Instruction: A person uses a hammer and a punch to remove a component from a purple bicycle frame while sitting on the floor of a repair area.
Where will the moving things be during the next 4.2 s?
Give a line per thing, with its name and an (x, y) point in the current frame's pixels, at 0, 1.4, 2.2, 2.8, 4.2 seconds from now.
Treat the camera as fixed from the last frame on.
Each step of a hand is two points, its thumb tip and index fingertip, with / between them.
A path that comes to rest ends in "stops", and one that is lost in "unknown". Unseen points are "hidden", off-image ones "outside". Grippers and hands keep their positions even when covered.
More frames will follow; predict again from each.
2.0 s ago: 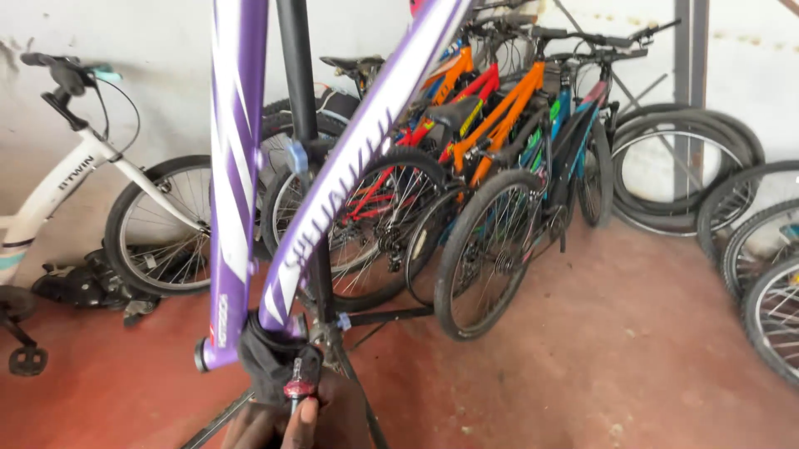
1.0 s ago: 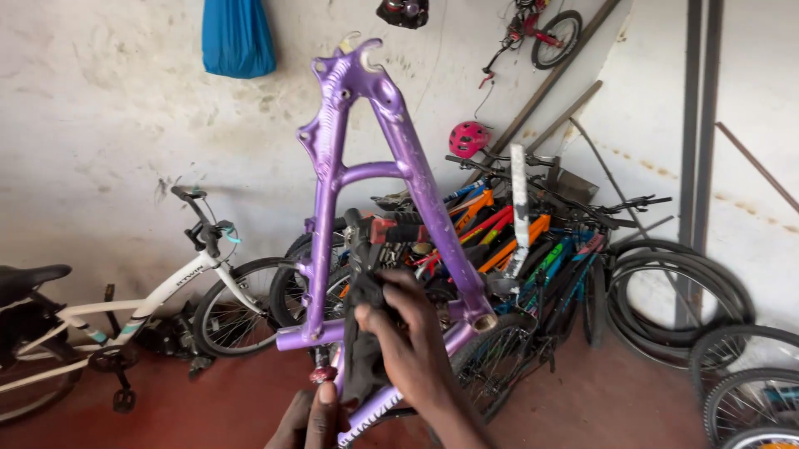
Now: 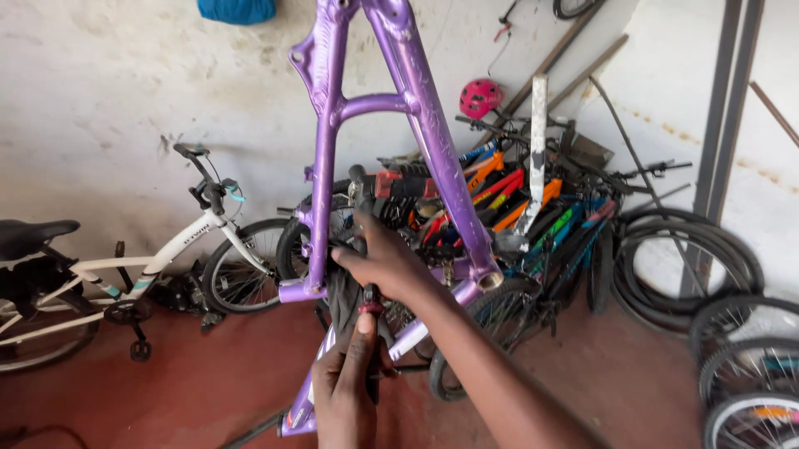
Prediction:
purple bicycle frame: (452, 185) (452, 185) (438, 179) (435, 180) (442, 179)
black bottom bracket spindle with red bearing: (371, 303) (493, 293) (486, 279) (485, 282) (494, 284)
left hand: (358, 321)/(388, 365) (408, 326)/(406, 340) (476, 250)/(438, 225) (496, 258)/(438, 208) (491, 250)/(442, 211)
right hand: (336, 255)/(359, 214) (505, 315)/(485, 338) (493, 283)/(465, 309) (482, 300)/(479, 319) (518, 297)/(499, 270)

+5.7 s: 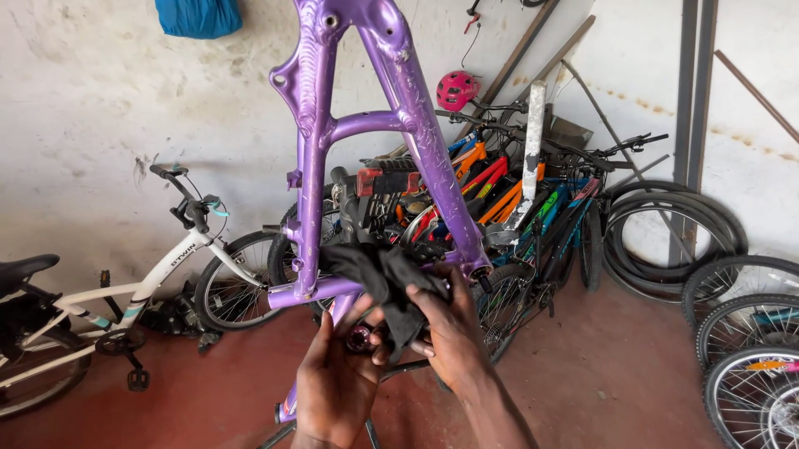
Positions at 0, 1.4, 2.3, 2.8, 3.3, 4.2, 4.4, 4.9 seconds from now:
black cloth rag: (390, 284) (391, 304) (395, 297) (381, 285) (385, 293) (385, 285) (392, 321) (381, 291)
black and red bearing cup: (361, 338) (341, 318) (373, 323) (391, 327) (447, 292) (398, 304) (399, 307) (393, 309)
left hand: (323, 316)/(368, 301) (312, 301)/(349, 279) (358, 312)/(377, 288) (364, 313)/(389, 279) (391, 337)/(398, 329) (367, 297)/(386, 306) (381, 295)/(378, 296) (368, 293)/(357, 311)
right hand: (413, 293)/(423, 273) (393, 298)/(401, 270) (425, 317)/(416, 333) (383, 345)/(391, 319) (439, 304)/(442, 283) (398, 323)/(395, 288) (394, 323)/(394, 284) (384, 326)/(384, 288)

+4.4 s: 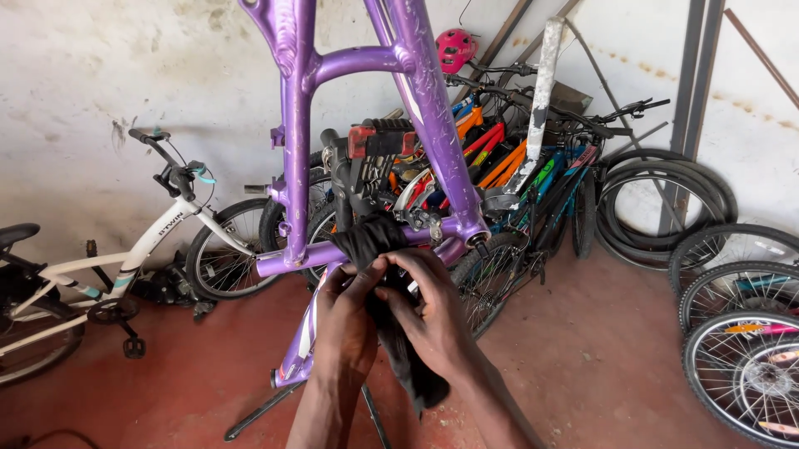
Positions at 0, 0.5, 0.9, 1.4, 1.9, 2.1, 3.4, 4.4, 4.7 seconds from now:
purple bicycle frame: (443, 143) (443, 143) (443, 143) (443, 143) (443, 143) (443, 143) (434, 152) (425, 149) (425, 144)
black cloth rag: (385, 293) (375, 263) (378, 269) (374, 263) (362, 250) (391, 359) stops
black and red bearing cup: (392, 278) (386, 280) (388, 285) (392, 282) (412, 276) (435, 278) (490, 253) (474, 241) (473, 239)
left hand: (373, 267)/(370, 268) (360, 265)/(349, 283) (365, 270)/(348, 278) (357, 255)/(361, 267) (394, 239)/(368, 240) (484, 212)/(413, 167) (479, 212)/(424, 178) (482, 209)/(425, 187) (481, 209)/(425, 190)
right hand: (386, 295)/(386, 255) (376, 298)/(376, 260) (392, 303)/(381, 264) (371, 294)/(374, 264) (400, 296)/(406, 266) (432, 287)/(437, 262) (481, 271)/(498, 249) (462, 247)/(481, 232) (458, 244)/(479, 231)

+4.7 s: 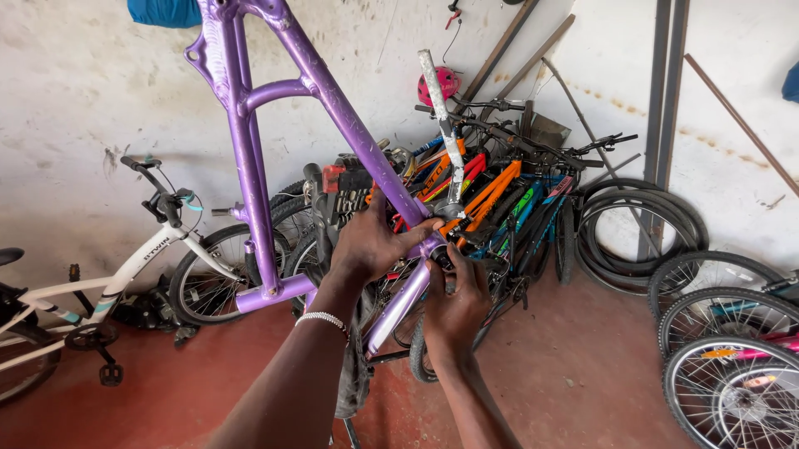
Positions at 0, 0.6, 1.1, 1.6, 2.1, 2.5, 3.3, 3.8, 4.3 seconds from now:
right hand: (428, 261)/(447, 248) (432, 264)/(453, 249) (435, 268)/(450, 246) (434, 259)/(456, 258) (436, 264)/(454, 248) (446, 249)/(445, 267) (429, 260)/(448, 274) (433, 256)/(451, 273) (429, 253)/(447, 266)

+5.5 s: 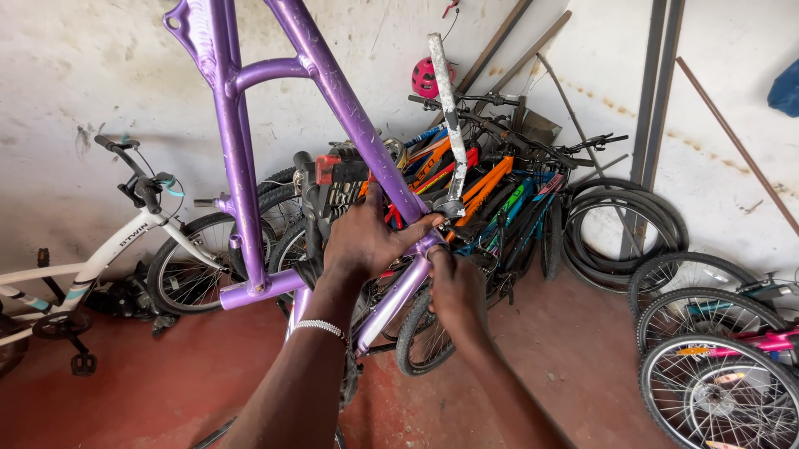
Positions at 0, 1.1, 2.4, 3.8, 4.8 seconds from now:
right hand: (431, 253)/(426, 282) (441, 244)/(443, 263) (430, 252)/(442, 274) (427, 263)/(447, 261) (433, 255)/(451, 261)

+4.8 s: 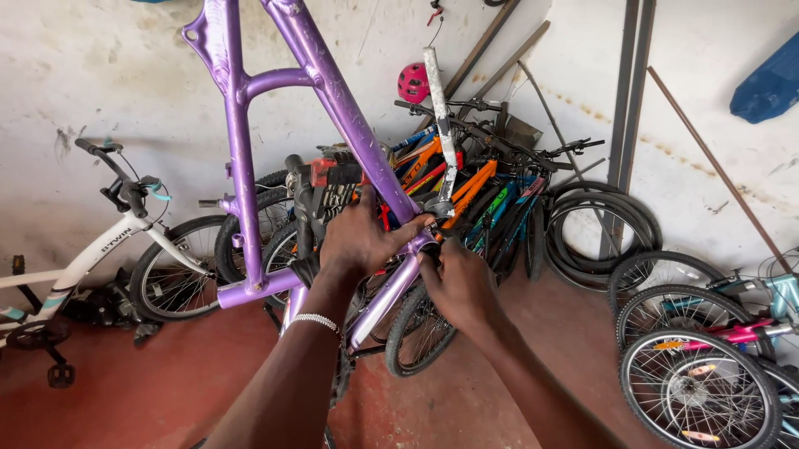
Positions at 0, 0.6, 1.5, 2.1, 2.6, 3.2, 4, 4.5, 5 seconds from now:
left hand: (436, 222)/(378, 200) (433, 216)/(378, 204) (430, 213)/(373, 198) (430, 217)/(377, 199) (423, 226)/(387, 210) (429, 227)/(388, 218) (432, 231)/(393, 220) (437, 229)/(396, 216) (435, 230)/(399, 216)
right hand: (422, 256)/(440, 261) (414, 249)/(429, 267) (435, 231)/(424, 246) (418, 252)/(440, 241) (435, 246)/(417, 278) (416, 268)/(442, 263) (442, 278)/(423, 287) (422, 270)/(444, 257) (419, 261)/(433, 279)

